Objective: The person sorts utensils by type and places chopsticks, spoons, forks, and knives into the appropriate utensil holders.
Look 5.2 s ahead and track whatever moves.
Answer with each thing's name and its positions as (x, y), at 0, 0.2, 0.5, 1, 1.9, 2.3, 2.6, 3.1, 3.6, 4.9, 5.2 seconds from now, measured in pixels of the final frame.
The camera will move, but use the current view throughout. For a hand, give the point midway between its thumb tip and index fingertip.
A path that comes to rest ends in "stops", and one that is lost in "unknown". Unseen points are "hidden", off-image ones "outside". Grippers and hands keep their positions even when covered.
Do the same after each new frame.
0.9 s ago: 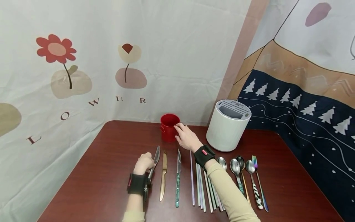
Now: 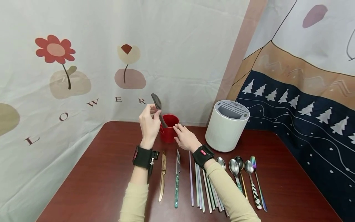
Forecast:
silver table knife: (159, 112) (160, 108) (162, 114) (165, 117) hidden hidden hidden hidden hidden hidden hidden
gold table knife: (163, 175) (163, 175) (163, 175) (163, 175) (163, 175) (163, 175) (163, 175) (164, 175) (163, 170) (164, 118) (166, 121)
left hand: (159, 109) (160, 107) (163, 114) (165, 122) (162, 132) (162, 150) (164, 164) (166, 165) (165, 159) (166, 117) (166, 120)

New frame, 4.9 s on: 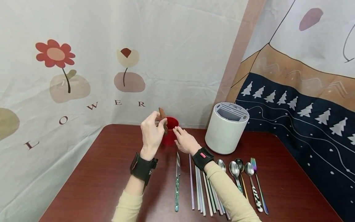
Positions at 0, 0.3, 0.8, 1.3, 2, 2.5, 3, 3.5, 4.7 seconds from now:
left hand: (165, 119) (165, 122) (166, 124) (167, 125) (165, 127) (164, 132) (171, 157) (177, 168) (177, 160)

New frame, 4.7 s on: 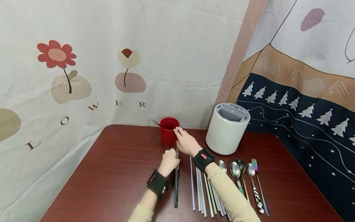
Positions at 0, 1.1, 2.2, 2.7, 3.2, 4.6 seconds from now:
knife with green handle: (177, 176) (171, 143) (166, 125) (166, 127) (166, 129) hidden
left hand: (178, 161) (172, 135) (166, 125) (167, 127) (168, 128) (190, 135)
right hand: (176, 136) (176, 136) (176, 136) (176, 136) (176, 136) (215, 150)

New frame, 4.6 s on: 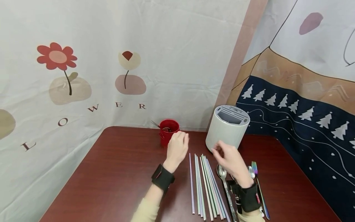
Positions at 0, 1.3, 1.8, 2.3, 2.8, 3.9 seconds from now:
iridescent fork: (260, 189) (260, 187) (271, 171) (284, 153) (289, 147) (258, 115)
left hand: (189, 137) (225, 124) (225, 124) (228, 126) (226, 125) (225, 126)
right hand: (215, 152) (262, 188) unknown

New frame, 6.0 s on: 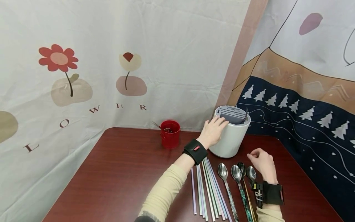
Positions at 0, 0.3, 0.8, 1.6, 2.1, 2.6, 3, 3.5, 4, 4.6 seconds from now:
spoon with black-and-white handle: (254, 181) (254, 181) (255, 184) (255, 183) (256, 175) (256, 164) (259, 152) (269, 138) (258, 122) (248, 120)
right hand: (253, 156) (257, 175) (256, 182) (257, 180) (258, 172) (262, 158) (268, 148) (279, 139) (266, 121) (250, 122)

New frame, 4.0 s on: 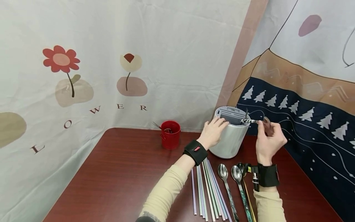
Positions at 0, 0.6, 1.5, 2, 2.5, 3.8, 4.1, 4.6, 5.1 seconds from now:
spoon with black-and-white handle: (257, 122) (248, 121) (236, 121) stops
gold spoon: (247, 194) (247, 194) (247, 194) (247, 194) (247, 192) (253, 183) (254, 172) (260, 152) (273, 142)
right hand: (265, 122) (250, 123) (250, 146) (249, 166) (247, 182) (254, 177) (258, 168) (269, 147) (281, 140)

